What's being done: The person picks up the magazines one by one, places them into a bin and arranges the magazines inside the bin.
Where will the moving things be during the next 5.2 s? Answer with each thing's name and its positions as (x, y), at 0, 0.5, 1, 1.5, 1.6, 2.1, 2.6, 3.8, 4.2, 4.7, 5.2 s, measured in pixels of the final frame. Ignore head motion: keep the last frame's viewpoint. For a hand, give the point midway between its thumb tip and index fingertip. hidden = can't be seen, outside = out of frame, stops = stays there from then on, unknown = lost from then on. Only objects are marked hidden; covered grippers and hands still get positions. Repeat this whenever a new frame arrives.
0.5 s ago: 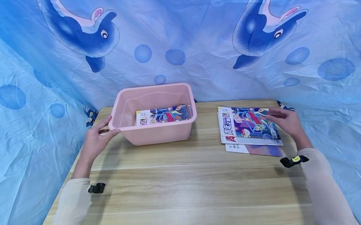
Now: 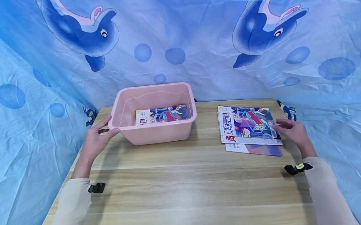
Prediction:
colorful illustrated magazine: (249, 122) (249, 122) (249, 122) (249, 122) (249, 121) (250, 119) (251, 117) (249, 92) (235, 80) (207, 78) (180, 84)
right hand: (274, 123) (274, 127) (273, 128) (275, 127) (275, 127) (277, 123) (279, 121) (281, 104) (267, 92) (240, 86) (210, 89)

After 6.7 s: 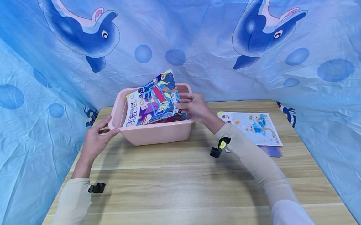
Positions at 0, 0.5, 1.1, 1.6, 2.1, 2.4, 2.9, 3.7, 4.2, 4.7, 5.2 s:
colorful illustrated magazine: (153, 102) (153, 104) (163, 116) stops
right hand: (172, 99) (167, 102) (176, 95) (217, 88) (251, 100) (263, 109) (273, 124) (273, 131) (275, 132) (272, 128) (272, 131)

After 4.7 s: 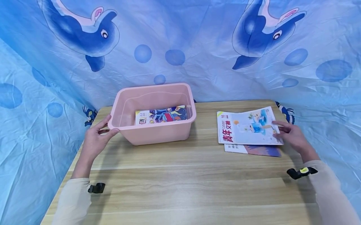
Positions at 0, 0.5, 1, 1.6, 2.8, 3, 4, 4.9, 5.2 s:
white magazine with red title: (248, 127) (249, 126) (249, 121) (247, 103) (190, 90) (179, 92) (156, 101) (152, 104) (152, 104)
right hand: (271, 128) (271, 131) (274, 125) (278, 107) (218, 89) (206, 90) (176, 94) (166, 96) (164, 97)

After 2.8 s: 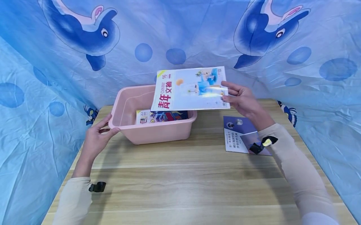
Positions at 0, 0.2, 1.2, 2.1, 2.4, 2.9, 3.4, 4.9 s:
white magazine with red title: (191, 89) (180, 92) (157, 101) (153, 104) (152, 104) (156, 107) (161, 115) (161, 115)
right hand: (220, 89) (207, 89) (177, 93) (167, 96) (165, 97) (162, 100) (171, 95) (250, 123)

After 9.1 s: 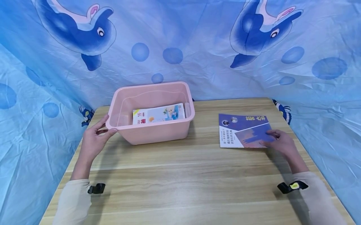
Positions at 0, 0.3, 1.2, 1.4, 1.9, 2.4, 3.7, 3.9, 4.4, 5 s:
purple magazine with yellow title: (246, 131) (246, 131) (251, 125) (252, 120) (245, 102) (229, 89) (168, 93) (162, 99) (157, 100) (150, 103)
right hand: (263, 138) (265, 136) (274, 131) (279, 127) (275, 110) (258, 94) (190, 93) (182, 94) (172, 96) (161, 98)

